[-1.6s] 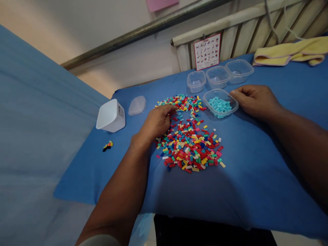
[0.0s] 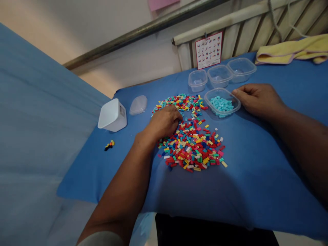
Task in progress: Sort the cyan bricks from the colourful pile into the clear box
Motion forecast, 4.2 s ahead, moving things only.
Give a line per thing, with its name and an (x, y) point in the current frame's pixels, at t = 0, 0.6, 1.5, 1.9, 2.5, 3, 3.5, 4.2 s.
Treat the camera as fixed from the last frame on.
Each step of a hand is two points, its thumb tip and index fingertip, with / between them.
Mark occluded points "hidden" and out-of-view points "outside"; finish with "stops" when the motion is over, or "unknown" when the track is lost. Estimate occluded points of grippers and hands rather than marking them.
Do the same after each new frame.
small cyan brick: hidden hidden (184, 118) (180, 113) (218, 89) hidden hidden hidden
left hand: (175, 120)/(181, 121) (178, 117)/(186, 114) (182, 119)/(186, 118) (180, 116)/(180, 112) (219, 94)/(219, 90) (192, 114)/(199, 110) (189, 115)/(194, 109) (191, 115)/(193, 116)

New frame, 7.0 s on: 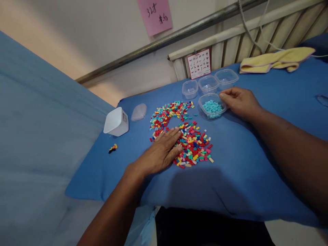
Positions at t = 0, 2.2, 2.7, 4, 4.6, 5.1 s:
pile of colourful bricks: (187, 141) (193, 147) (194, 147) (190, 147) stops
left hand: (184, 150)/(182, 133) (212, 162)/(209, 135) (184, 146)/(182, 134) (160, 145)/(163, 143) (160, 135)/(159, 136) (163, 128)/(164, 129)
right hand: (219, 97)/(219, 98) (224, 100)/(221, 103) (223, 99)/(222, 102) (222, 102)/(223, 105) (221, 102)/(221, 105) (219, 99)/(220, 104)

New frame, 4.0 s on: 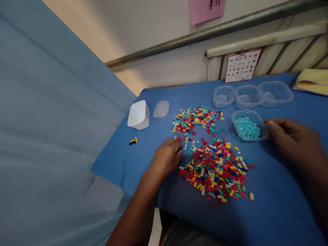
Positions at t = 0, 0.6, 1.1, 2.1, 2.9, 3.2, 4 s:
left hand: (181, 150)/(183, 148) (183, 141)/(181, 141) (187, 133)/(186, 133) (238, 115)/(238, 113) (182, 129)/(186, 126) (185, 124)/(188, 121) (228, 160)/(231, 145)
right hand: (267, 125)/(264, 126) (264, 124)/(261, 126) (264, 120)/(261, 124) (264, 115)/(261, 122) (263, 121)/(262, 127) stops

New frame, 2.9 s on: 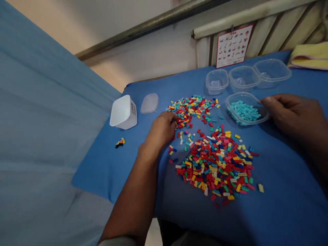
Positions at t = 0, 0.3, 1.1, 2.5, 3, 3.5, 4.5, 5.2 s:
left hand: (174, 123)/(178, 120) (176, 117)/(180, 113) (230, 153)/(231, 135) (179, 124)/(181, 122) (178, 125)/(178, 127) (177, 126)/(181, 125) (239, 103)/(243, 101) (189, 123)/(189, 120)

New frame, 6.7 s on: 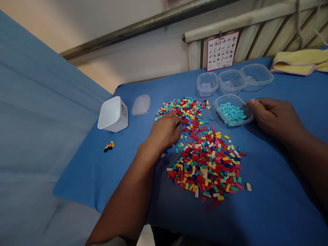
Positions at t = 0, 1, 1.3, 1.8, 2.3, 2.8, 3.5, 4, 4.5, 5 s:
small cyan brick: hidden (183, 117) (199, 117) (221, 105) hidden hidden hidden hidden hidden hidden
left hand: (178, 126)/(182, 125) (184, 120)/(182, 118) (203, 119)/(197, 117) (221, 108)/(221, 108) (169, 117)/(173, 114) (199, 128)/(195, 120) (213, 129)/(204, 112) (206, 130)/(200, 114) (189, 134)/(182, 118) (228, 167)/(218, 136)

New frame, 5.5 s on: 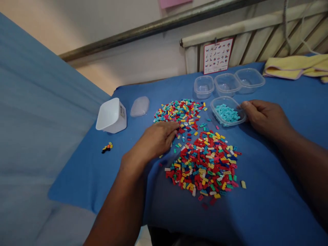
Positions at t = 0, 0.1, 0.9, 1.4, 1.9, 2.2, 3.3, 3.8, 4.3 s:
small cyan brick: hidden hidden hidden (173, 126) (193, 119) (214, 101) hidden hidden hidden
left hand: (178, 131)/(182, 127) (172, 132)/(178, 131) (171, 133)/(175, 133) (171, 129)/(174, 130) (194, 123)/(194, 120) (210, 107)/(215, 102) (177, 123)/(181, 123) (184, 132)/(184, 134) (184, 128)/(185, 130)

